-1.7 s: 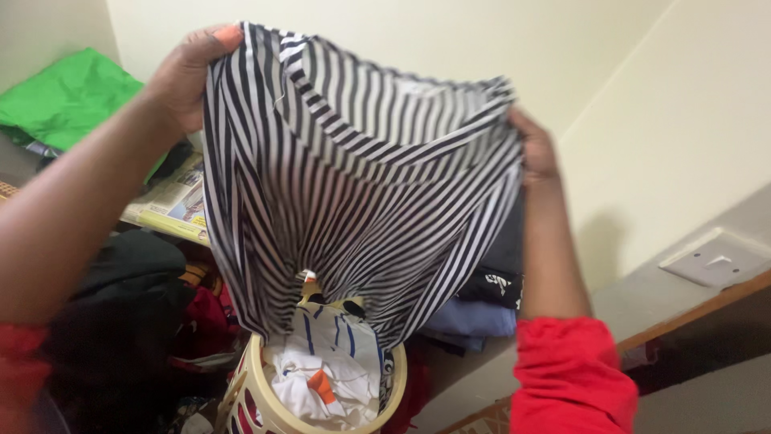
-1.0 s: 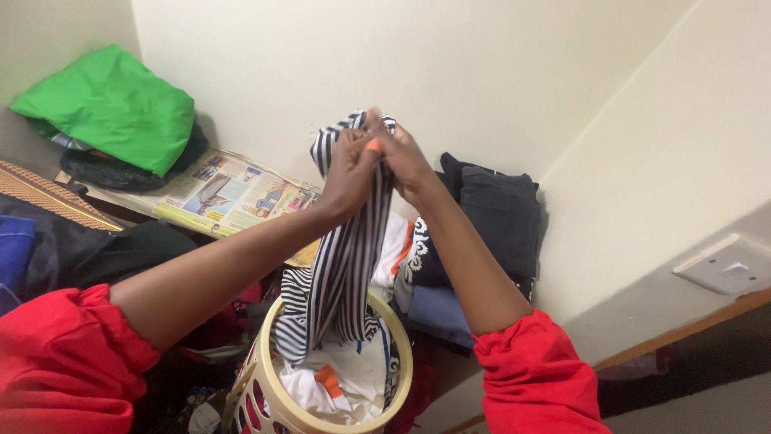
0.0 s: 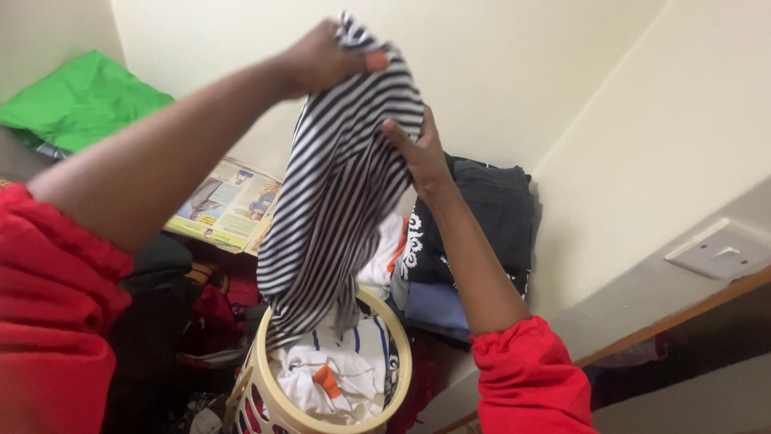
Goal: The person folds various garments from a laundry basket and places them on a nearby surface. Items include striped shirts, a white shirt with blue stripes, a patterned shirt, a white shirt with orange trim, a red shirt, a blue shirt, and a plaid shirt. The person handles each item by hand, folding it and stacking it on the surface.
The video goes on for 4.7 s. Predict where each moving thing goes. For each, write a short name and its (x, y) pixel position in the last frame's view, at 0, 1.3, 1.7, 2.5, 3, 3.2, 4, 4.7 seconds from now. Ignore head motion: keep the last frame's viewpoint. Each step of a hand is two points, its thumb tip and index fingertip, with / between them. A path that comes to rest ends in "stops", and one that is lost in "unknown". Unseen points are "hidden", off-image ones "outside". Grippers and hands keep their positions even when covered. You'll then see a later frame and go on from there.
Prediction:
black and white striped shirt: (337, 181) (339, 151) (310, 202) (308, 221) (329, 252) (334, 234) (286, 305) (291, 278)
left hand: (384, 60)/(367, 63) (339, 34)/(337, 45) (355, 70)/(350, 75) (291, 176)/(290, 185) (307, 173)/(303, 188) (308, 173)/(299, 182) (263, 332)/(251, 324) (242, 320)/(302, 310)
right hand: (388, 123)/(396, 106) (377, 116)/(366, 122) (345, 143)/(341, 138) (403, 138)/(354, 147) (375, 199)/(366, 202) (381, 202)/(378, 202) (255, 373)/(285, 321) (350, 261)/(337, 259)

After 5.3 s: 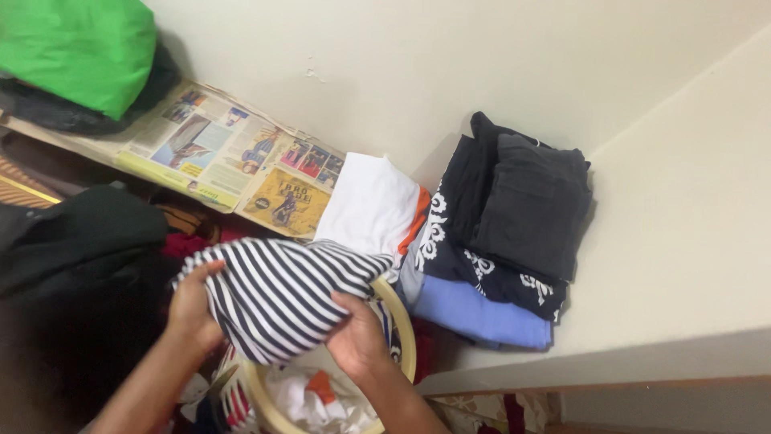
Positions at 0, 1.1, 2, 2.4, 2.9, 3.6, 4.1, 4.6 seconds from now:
black and white striped shirt: (283, 293) (399, 180) (376, 204) (376, 204) (376, 204) (376, 204) (376, 204) hidden
white shirt with blue stripes: (383, 319) (383, 319) (335, 295) (333, 325) (383, 296) (337, 355) (376, 308) (357, 253)
left hand: (221, 262)/(238, 257) (367, 234)/(356, 206) (286, 260)/(286, 249) (260, 306)/(263, 293) (276, 300)/(322, 323) (342, 229)/(374, 231) (285, 173)/(297, 182) (202, 102)/(215, 112)
right hand: (337, 291)/(328, 274) (365, 220)/(384, 211) (328, 292)/(339, 281) (316, 300)/(323, 290) (464, 231)/(456, 206) (371, 258)/(396, 225) (504, 151)/(529, 121) (569, 125)/(551, 118)

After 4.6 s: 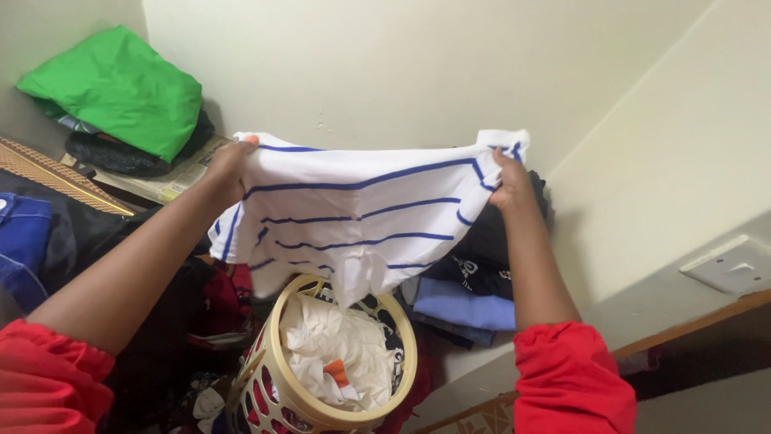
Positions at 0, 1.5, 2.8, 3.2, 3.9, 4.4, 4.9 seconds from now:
white shirt with blue stripes: (359, 215) (355, 209) (349, 201) (335, 219) (330, 265) (343, 216) (341, 210)
left hand: (254, 136)/(259, 144) (270, 102)/(268, 111) (255, 108)/(257, 110) (282, 139)/(282, 138) (370, 170)/(371, 171) (255, 126)/(268, 113) (256, 151)/(246, 124)
right hand: (498, 145)/(487, 142) (466, 176)/(449, 180) (478, 166)/(471, 165) (455, 168)/(444, 168) (358, 194)/(377, 189) (442, 159)/(435, 156) (465, 155)/(457, 151)

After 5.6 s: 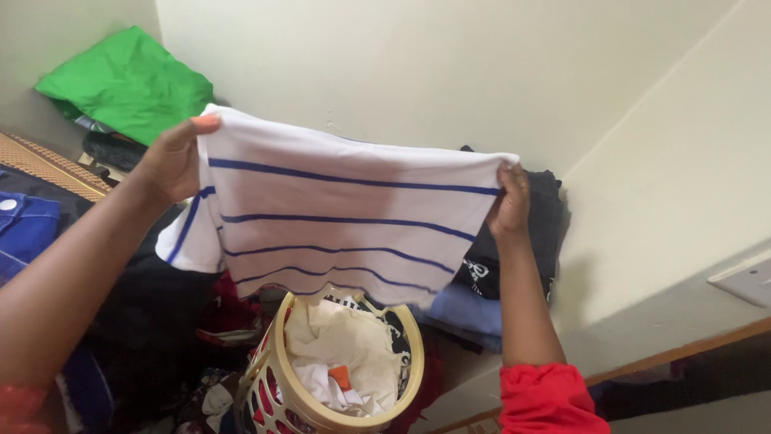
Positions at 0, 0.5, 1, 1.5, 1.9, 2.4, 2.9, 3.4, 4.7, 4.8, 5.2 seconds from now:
white shirt with blue stripes: (343, 211) (370, 201) (340, 229) (374, 224) (376, 218) (350, 259) (328, 245) (310, 253) (388, 207) stops
left hand: (221, 123)/(248, 127) (380, 136)/(385, 142) (367, 150)/(370, 144) (331, 224)/(327, 205) (334, 203)/(317, 219) (307, 240)/(361, 262) (309, 232)/(314, 231) (266, 226)/(284, 226) (376, 255)/(366, 228) (374, 262)/(369, 237) (349, 247)/(345, 239)
right hand: (501, 165)/(495, 160) (379, 142)/(383, 130) (357, 175)/(377, 140) (378, 169)/(393, 144) (386, 167)/(398, 148) (332, 225)/(337, 210) (355, 306)/(347, 288) (380, 237)/(337, 235) (376, 229)/(397, 213) (373, 229)/(396, 219) (375, 231)/(390, 214)

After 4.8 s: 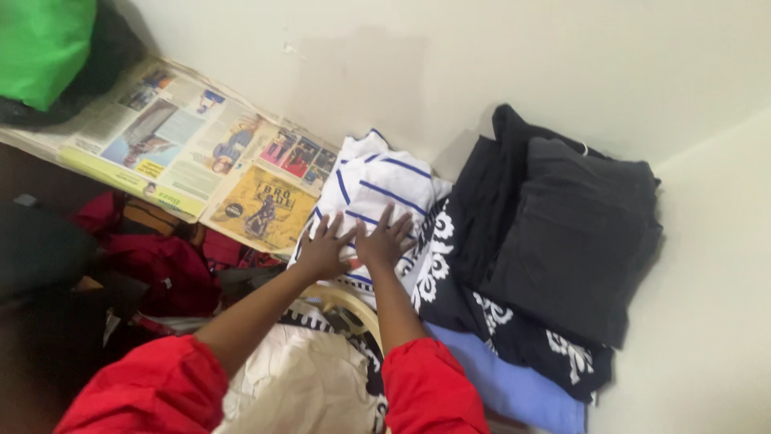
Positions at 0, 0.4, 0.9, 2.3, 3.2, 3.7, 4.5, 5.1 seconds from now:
white shirt with blue stripes: (373, 205) (337, 223) hidden hidden hidden hidden hidden hidden
blue checked garment with yellow stripes: hidden hidden hidden (263, 412) (280, 306) (259, 278) (250, 301) (279, 224)
cream garment: (307, 383) (307, 383) (295, 379) (320, 366) outside stops
left hand: (357, 265)/(353, 225) (316, 255)/(313, 238) (203, 301)/(209, 293) (269, 348)/(265, 304) (118, 293)/(230, 270) (85, 272)/(154, 264) (143, 252)/(130, 217) (137, 257)/(154, 228)
right hand: (357, 219)/(392, 201) (362, 216)/(385, 190) (276, 380)/(304, 316) (305, 394)/(324, 332) (349, 306)/(344, 260) (431, 223)/(409, 208) (341, 196)/(335, 185) outside

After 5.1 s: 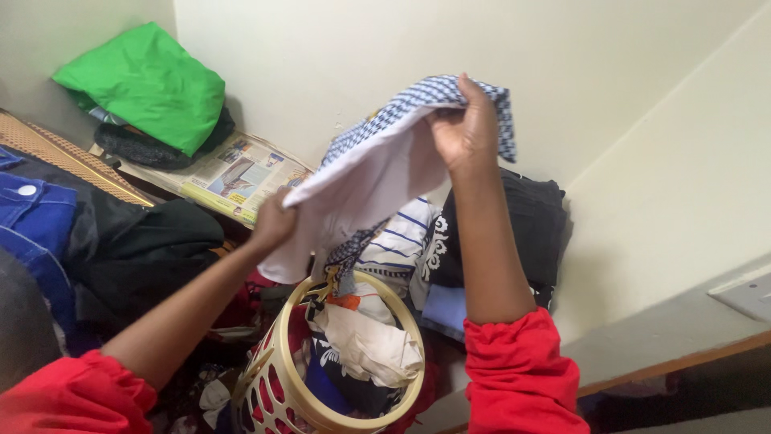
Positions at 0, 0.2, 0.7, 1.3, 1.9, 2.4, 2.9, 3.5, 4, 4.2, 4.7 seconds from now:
blue checked garment with yellow stripes: (379, 175) (371, 182) (361, 200) (326, 211) (297, 210) (308, 170) (316, 130) (290, 205) (305, 220) (283, 255) (312, 232)
left hand: (292, 205)/(297, 195) (259, 162)/(265, 155) (293, 170)/(283, 118) (342, 128)/(339, 140) (313, 129)/(287, 87) (274, 66)/(277, 74) (311, 15)/(317, 42) (291, 113)/(268, 60) (283, 188)/(292, 171) (302, 173)/(305, 178) (309, 162)/(275, 149)
right hand: (460, 79)/(454, 80) (476, 99)/(472, 99) (451, 116)/(461, 121) (334, 196)/(370, 164) (361, 167)/(355, 165) (358, 138)/(369, 136) (360, 66)/(336, 81) (345, 113)/(323, 110) (399, 108)/(359, 104) (397, 188)/(329, 196) (359, 186)/(380, 168)

